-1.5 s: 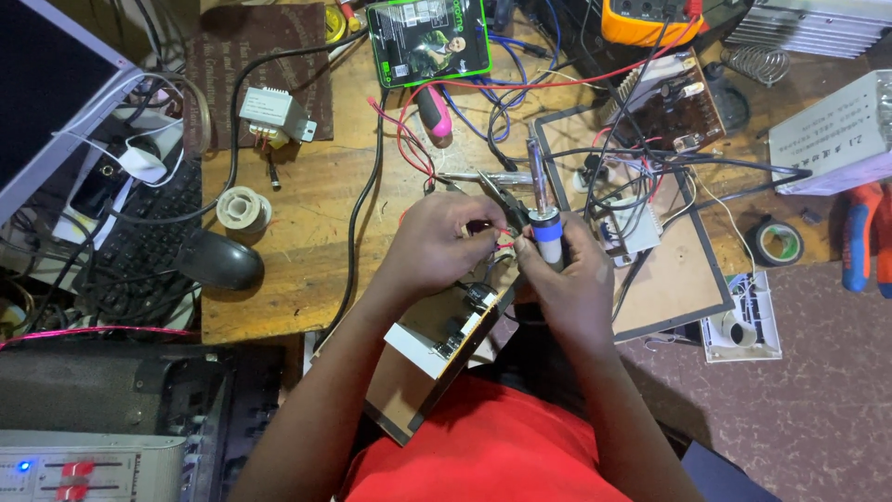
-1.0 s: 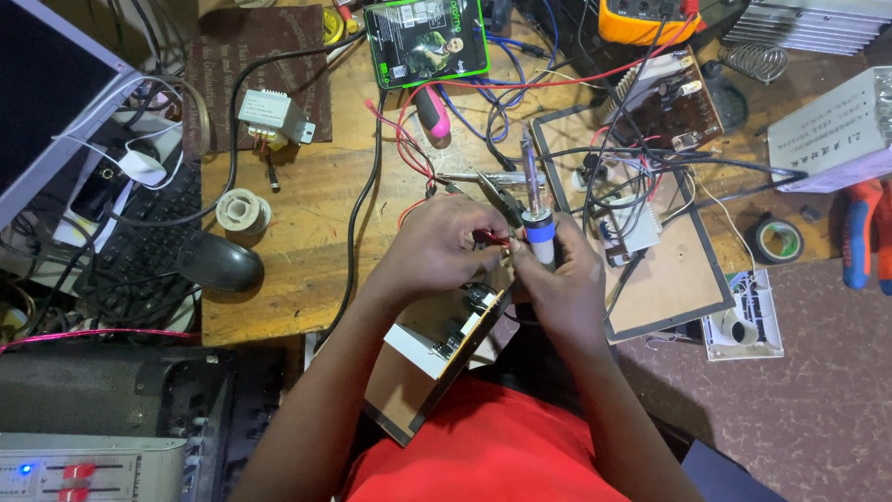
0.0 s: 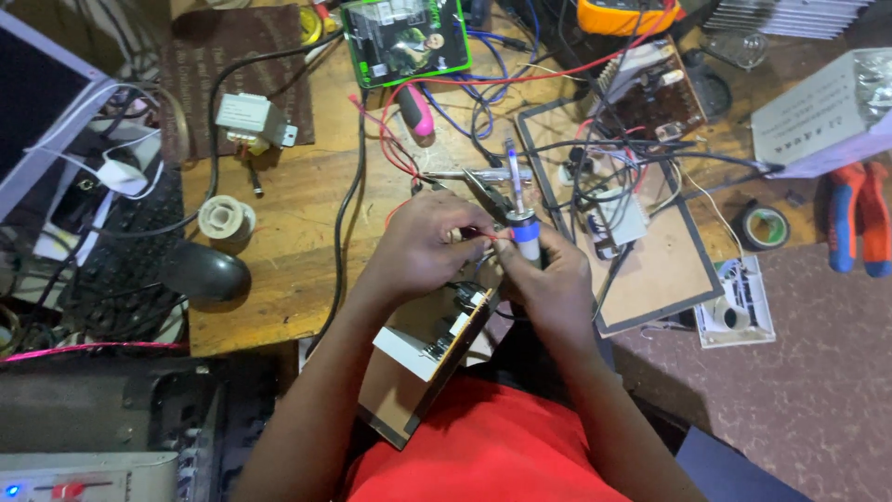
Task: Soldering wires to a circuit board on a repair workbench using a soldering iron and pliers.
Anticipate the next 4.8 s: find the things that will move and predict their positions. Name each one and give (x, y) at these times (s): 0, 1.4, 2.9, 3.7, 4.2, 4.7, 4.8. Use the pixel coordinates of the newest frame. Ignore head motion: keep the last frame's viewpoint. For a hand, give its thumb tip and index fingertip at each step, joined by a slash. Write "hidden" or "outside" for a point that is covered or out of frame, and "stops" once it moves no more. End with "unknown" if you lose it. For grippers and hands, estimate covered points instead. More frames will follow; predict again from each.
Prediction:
blue and grey soldering iron: (525, 230) (518, 239) (537, 230) (540, 230) (543, 214) (529, 207) (526, 210)
white spool of solder wire: (226, 220) (226, 220) (226, 220) (245, 180) (460, 245) stops
left hand: (497, 243)/(491, 237) (492, 258)/(488, 247) (495, 246)/(499, 232) (266, 193)/(248, 144) (477, 244)/(477, 217) (486, 229)/(492, 206) (483, 227)/(488, 199)
right hand: (503, 242)/(503, 246) (502, 254)/(506, 245) (497, 245)/(501, 240) (505, 242)/(507, 245) (506, 229)/(507, 230) (497, 229)/(499, 221) (495, 231)/(497, 221)

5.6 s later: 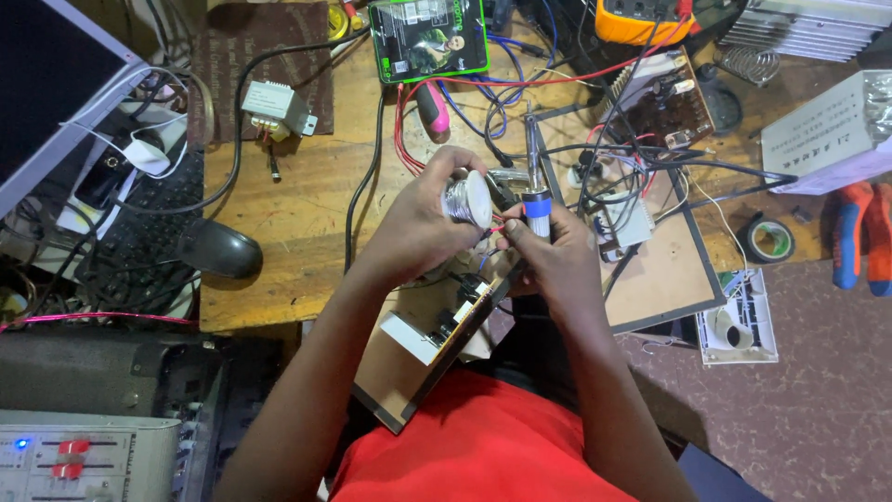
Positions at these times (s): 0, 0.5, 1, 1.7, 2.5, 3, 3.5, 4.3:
blue and grey soldering iron: (538, 206) (539, 205) (545, 202) (556, 202) (540, 225) (549, 211) (559, 228) (545, 217)
white spool of solder wire: (467, 199) (475, 206) (472, 210) (474, 250) (469, 252) (485, 262) stops
small circuit board with red wires: (498, 227) (503, 224) (507, 219) (512, 219) (508, 224) (517, 233) stops
left hand: (474, 234)/(480, 171) (495, 228)/(492, 191) (499, 220)/(493, 207) (506, 214)/(509, 219) (494, 213)/(506, 208) (514, 237)/(514, 231) (512, 233)/(514, 229) (503, 234)/(511, 218)
right hand: (507, 222)/(507, 217) (509, 222)/(507, 219) (516, 220)/(516, 214) (519, 224)/(526, 215) (514, 230)/(521, 232) (520, 235)/(521, 240) (528, 232)/(534, 227) (520, 236)/(519, 248)

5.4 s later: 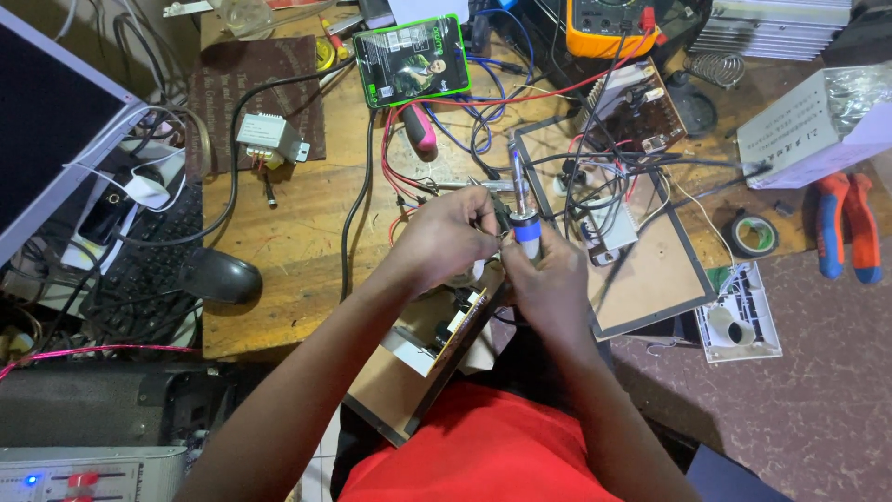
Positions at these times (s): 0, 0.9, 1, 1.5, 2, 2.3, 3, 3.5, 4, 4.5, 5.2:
blue and grey soldering iron: (527, 230) (531, 240) (533, 236) (534, 230) (535, 235) (527, 236) (540, 229) (545, 223) (546, 223) (569, 250) (549, 313)
right hand: (512, 243)/(511, 254) (503, 243)/(508, 243) (507, 243)/(507, 245) (510, 244)/(510, 237) (504, 245)/(505, 241) (499, 244)/(503, 233) (513, 242)/(512, 244) (519, 240)/(517, 248) (520, 236)/(518, 247) (547, 258)/(536, 251) (553, 324)/(545, 302)

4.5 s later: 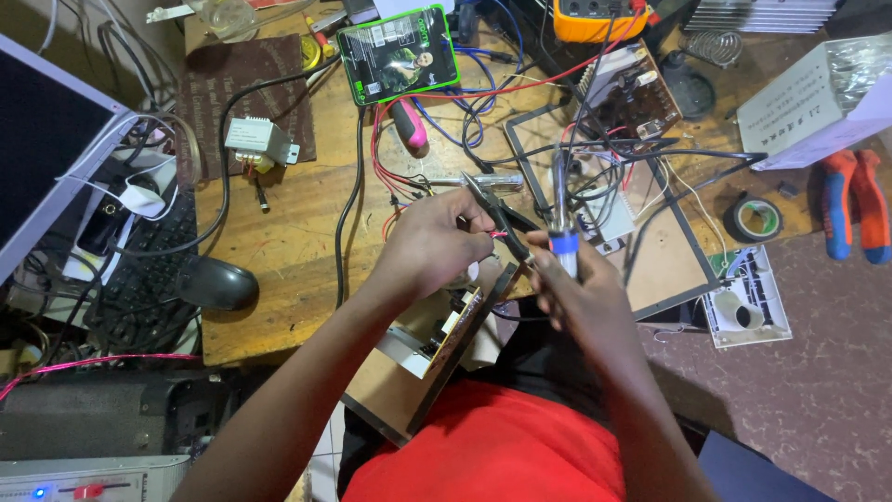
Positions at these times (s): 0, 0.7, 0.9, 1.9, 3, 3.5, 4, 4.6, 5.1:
blue and grey soldering iron: (563, 243) (546, 307) (545, 306) (543, 309) (542, 314) (542, 313) (544, 312) (573, 296) (576, 293)
white spool of solder wire: (467, 273) (456, 268) (457, 267) (460, 268) (463, 270) (461, 270) (460, 269) (452, 268) (340, 226)
small circuit board with red wires: (498, 234) (495, 235) (495, 234) (497, 236) (494, 239) (494, 239) (496, 240) (494, 245) (475, 239)
left hand: (485, 243)/(488, 234) (477, 249)/(475, 245) (477, 250)/(477, 246) (477, 249)/(475, 246) (478, 250)/(478, 242) (480, 246)/(481, 241) (482, 248)/(480, 243) (475, 246)/(473, 244) (361, 199)/(355, 200)
right hand: (540, 252)/(529, 245) (551, 318)/(542, 296) (551, 315)/(538, 298) (551, 312)/(535, 301) (549, 318)/(534, 300) (548, 317)/(536, 301) (548, 320)/(537, 302) (581, 301)/(564, 289) (579, 301)/(572, 283)

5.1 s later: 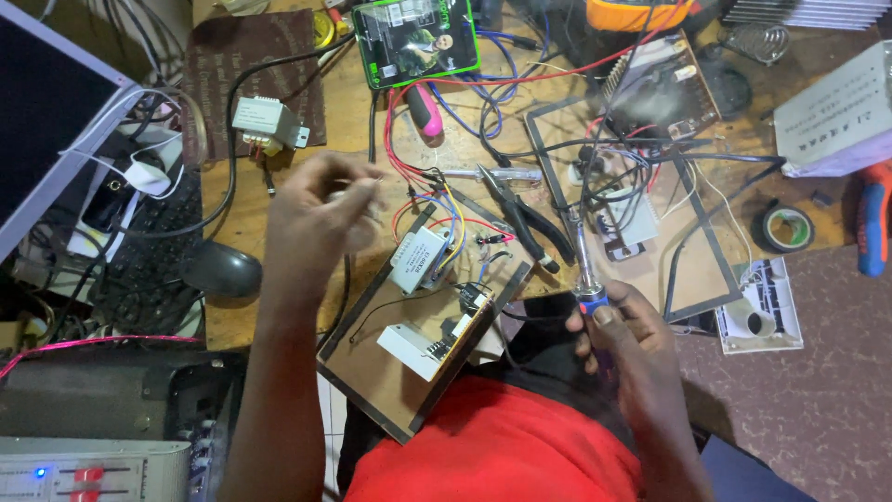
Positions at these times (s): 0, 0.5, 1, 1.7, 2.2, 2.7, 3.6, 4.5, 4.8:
blue and grey soldering iron: (594, 300) (563, 251) (543, 208) (560, 206) (571, 277) (530, 269) (542, 253) (536, 270) (536, 253)
white spool of solder wire: (355, 226) (325, 224) (304, 243) (261, 283) stops
short red wire with connector: hidden hidden hidden (410, 202) (411, 235) (442, 267) (425, 269) (460, 275) (480, 241)
left hand: (375, 191)/(369, 192) (340, 208)/(333, 194) (357, 212)/(351, 186) (405, 215)/(404, 197) (387, 243)/(402, 240) (435, 262)/(443, 255) (417, 266)/(424, 260) (425, 260)/(437, 259) (460, 260)/(468, 245)
right hand: (598, 308)/(590, 289) (522, 265)/(528, 246) (513, 216)/(512, 210) (526, 208)/(523, 205) (540, 279)/(540, 267) (500, 274)/(502, 250) (501, 271)/(506, 246) (499, 292)/(498, 265) (489, 267)/(502, 258)

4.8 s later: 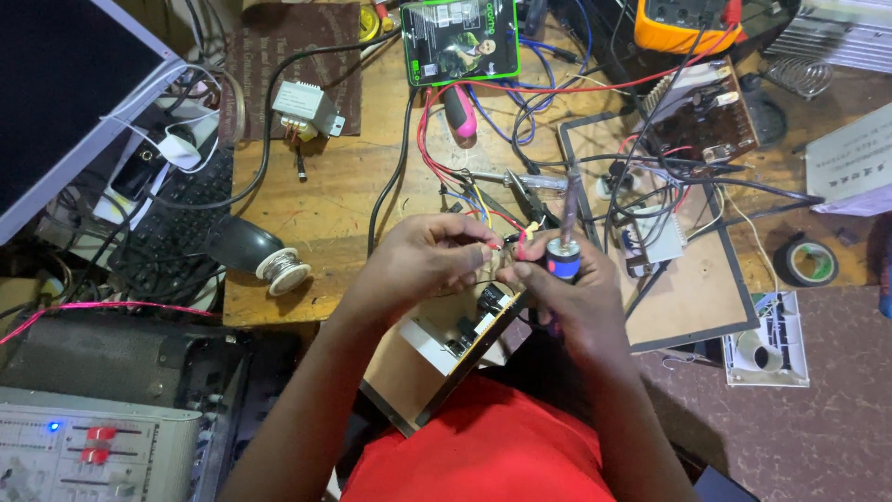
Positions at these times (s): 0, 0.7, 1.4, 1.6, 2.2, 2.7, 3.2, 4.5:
blue and grey soldering iron: (563, 262) (830, 317) (887, 181) (870, 143) (839, 103) (830, 100) stops
black needle-nose pliers: (530, 204) (530, 204) (530, 204) (530, 204) (530, 204) (535, 219) (560, 260) (544, 255)
short red wire with connector: (507, 245) (504, 248) (510, 246) (511, 247) (499, 256) (506, 248) (510, 220) (520, 239)
left hand: (487, 262)/(494, 248) (493, 271)/(502, 258) (509, 267)/(506, 268) (508, 264)/(509, 261) (500, 268)/(501, 265) (503, 261)/(505, 250) (515, 238)/(513, 227) (513, 250)/(516, 235)
right hand: (514, 271)/(528, 264) (788, 308)/(800, 296) (886, 209)/outside (873, 161)/(889, 129) (871, 141)/(847, 122) (535, 247)/(549, 211) (540, 283)/(559, 304) (529, 275)/(553, 274)

